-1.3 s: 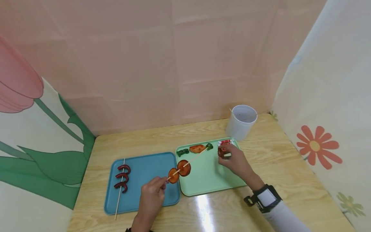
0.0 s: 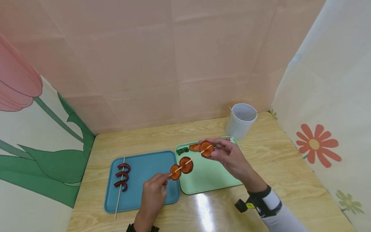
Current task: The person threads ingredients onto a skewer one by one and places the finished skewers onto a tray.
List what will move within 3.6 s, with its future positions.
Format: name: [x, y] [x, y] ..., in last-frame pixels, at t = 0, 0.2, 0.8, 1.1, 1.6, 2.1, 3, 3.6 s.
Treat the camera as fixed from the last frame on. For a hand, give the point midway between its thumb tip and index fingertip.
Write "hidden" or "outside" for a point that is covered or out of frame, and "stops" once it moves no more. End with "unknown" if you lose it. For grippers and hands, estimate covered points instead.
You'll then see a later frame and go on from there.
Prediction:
wooden skewer: [185, 164] [187, 163] [163, 165] [141, 177] [134, 181] stops
round orange slice: [175, 172] [177, 171] [160, 171] [141, 180] [134, 184] stops
round orange slice: [186, 165] [188, 163] [167, 160] [144, 168] [135, 174] stops
round orange slice: [206, 149] [199, 155] [174, 149] [147, 157] [136, 164] stops
left hand: [175, 178] [176, 177] [163, 181] [150, 191] [143, 198] [141, 198] [143, 194] unknown
right hand: [217, 148] [211, 154] [216, 146] [221, 148] [221, 152] [225, 154] [253, 118] unknown

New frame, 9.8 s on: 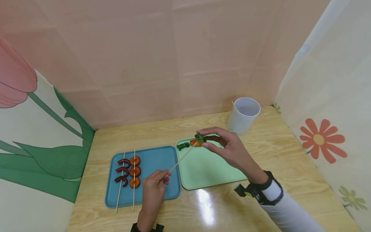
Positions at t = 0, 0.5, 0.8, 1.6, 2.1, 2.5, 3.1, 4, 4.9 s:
wooden skewer: [181, 159] [185, 157] [189, 156] [183, 156] [180, 157] [179, 158] [180, 158] [181, 159] [174, 160]
green pepper piece: [199, 138] [198, 143] [185, 159] [173, 167] [168, 170] [167, 171] [170, 170] [174, 168] [170, 166]
orange chicken wing: [197, 143] [197, 143] [197, 143] [195, 143] [195, 140] [199, 134] [209, 124] [195, 137] [178, 153]
right hand: [212, 141] [208, 146] [195, 161] [204, 147] [206, 143] [207, 136] [218, 122] [206, 136] [187, 155]

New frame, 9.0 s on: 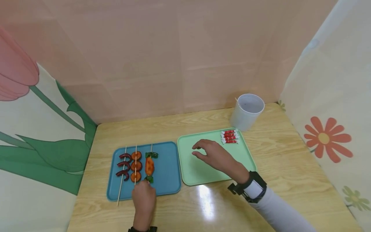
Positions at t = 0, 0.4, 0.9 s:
right hand: [202, 152] [211, 143] unknown

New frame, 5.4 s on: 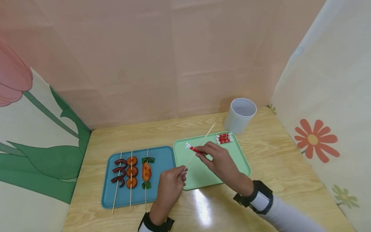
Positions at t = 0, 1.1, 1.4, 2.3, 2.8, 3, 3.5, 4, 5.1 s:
wooden skewer: [197, 149] [182, 148] [183, 148] [190, 154] [190, 154] [190, 154] [191, 153] [190, 154] [191, 147]
red and white crab stick: [194, 149] [174, 165] [174, 165] [180, 166] [179, 167] [179, 167] [179, 166] [179, 166] [180, 163]
red and white crab stick: [224, 141] [222, 141] [221, 140] [212, 125] [211, 125] [211, 126] [212, 125] [211, 126] [184, 153]
left hand: [195, 170] [184, 170] [184, 169] [188, 171] [188, 171] [188, 171] [188, 171] [188, 170] [188, 168]
right hand: [205, 153] [234, 139] [233, 140] [221, 127] [221, 128] [222, 128] [222, 128] [220, 131] [194, 157]

